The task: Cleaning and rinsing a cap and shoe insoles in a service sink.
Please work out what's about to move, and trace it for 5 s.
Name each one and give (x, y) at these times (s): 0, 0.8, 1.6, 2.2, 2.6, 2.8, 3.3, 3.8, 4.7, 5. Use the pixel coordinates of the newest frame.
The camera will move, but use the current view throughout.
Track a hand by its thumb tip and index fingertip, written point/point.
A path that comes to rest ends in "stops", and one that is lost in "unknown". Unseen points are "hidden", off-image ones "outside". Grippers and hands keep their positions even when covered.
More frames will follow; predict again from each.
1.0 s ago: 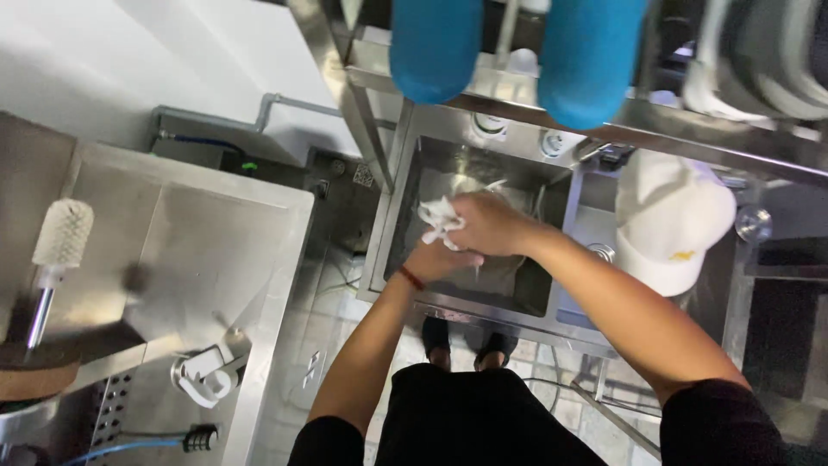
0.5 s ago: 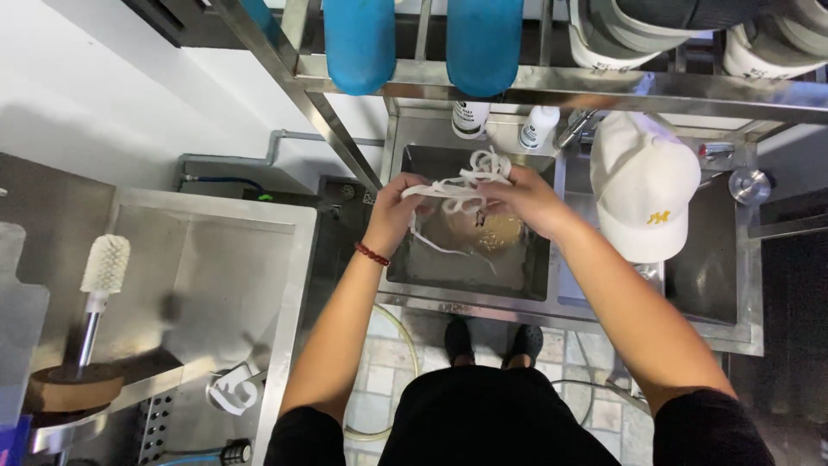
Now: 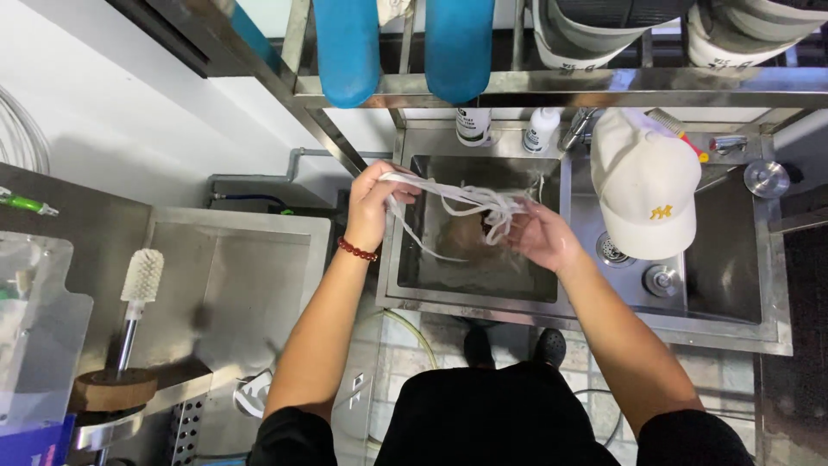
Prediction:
bunch of white shoelaces: (468, 205) (394, 201) (446, 196) (443, 187) (446, 215) (467, 194) (463, 161) (512, 209) (481, 185) (497, 191)
left hand: (394, 179)/(402, 183) (372, 181)/(375, 186) (457, 203)/(450, 176) (461, 150)/(436, 159) (441, 179)/(425, 181) (484, 211)/(471, 178) (467, 161)/(469, 135) (428, 206)/(439, 205) (488, 167)/(491, 155) (505, 206)/(509, 192)
right hand: (525, 202)/(506, 200) (501, 261)/(510, 233) (464, 176)/(469, 186) (458, 243)/(463, 240) (492, 218)/(486, 220) (475, 191)/(471, 184) (474, 215)/(479, 195) (510, 190)/(504, 177) (527, 194)/(484, 186) (544, 186)/(491, 188)

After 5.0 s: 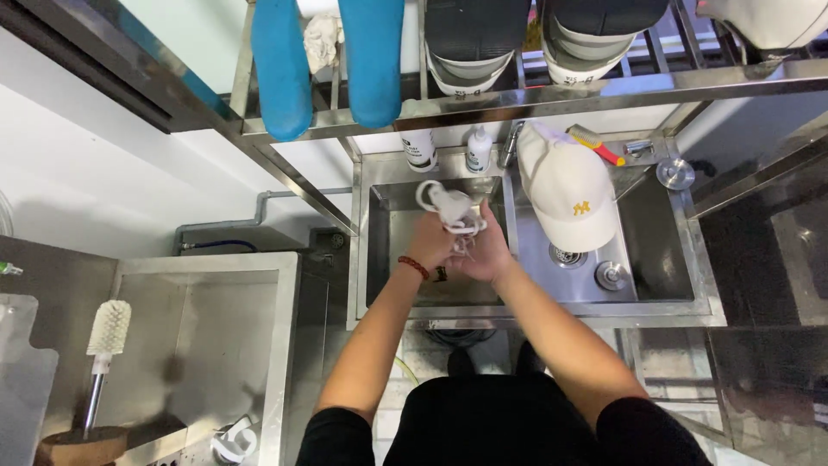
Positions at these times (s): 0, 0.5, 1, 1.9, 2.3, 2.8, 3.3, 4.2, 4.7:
bunch of white shoelaces: (452, 214) (469, 223) (436, 178) (423, 212) (461, 202) (561, 120) outside outside outside
left hand: (460, 226)/(462, 214) (460, 247)/(441, 183) (418, 186)/(432, 183) (408, 189)/(425, 192) (430, 191)/(447, 192) (643, 37)/(670, 31) outside (672, 120)/(653, 134) (498, 283)/(496, 269)
right hand: (492, 204)/(447, 212) (462, 228)/(452, 209) (427, 185)/(426, 196) (416, 220)/(423, 191) (479, 196)/(478, 182) unknown

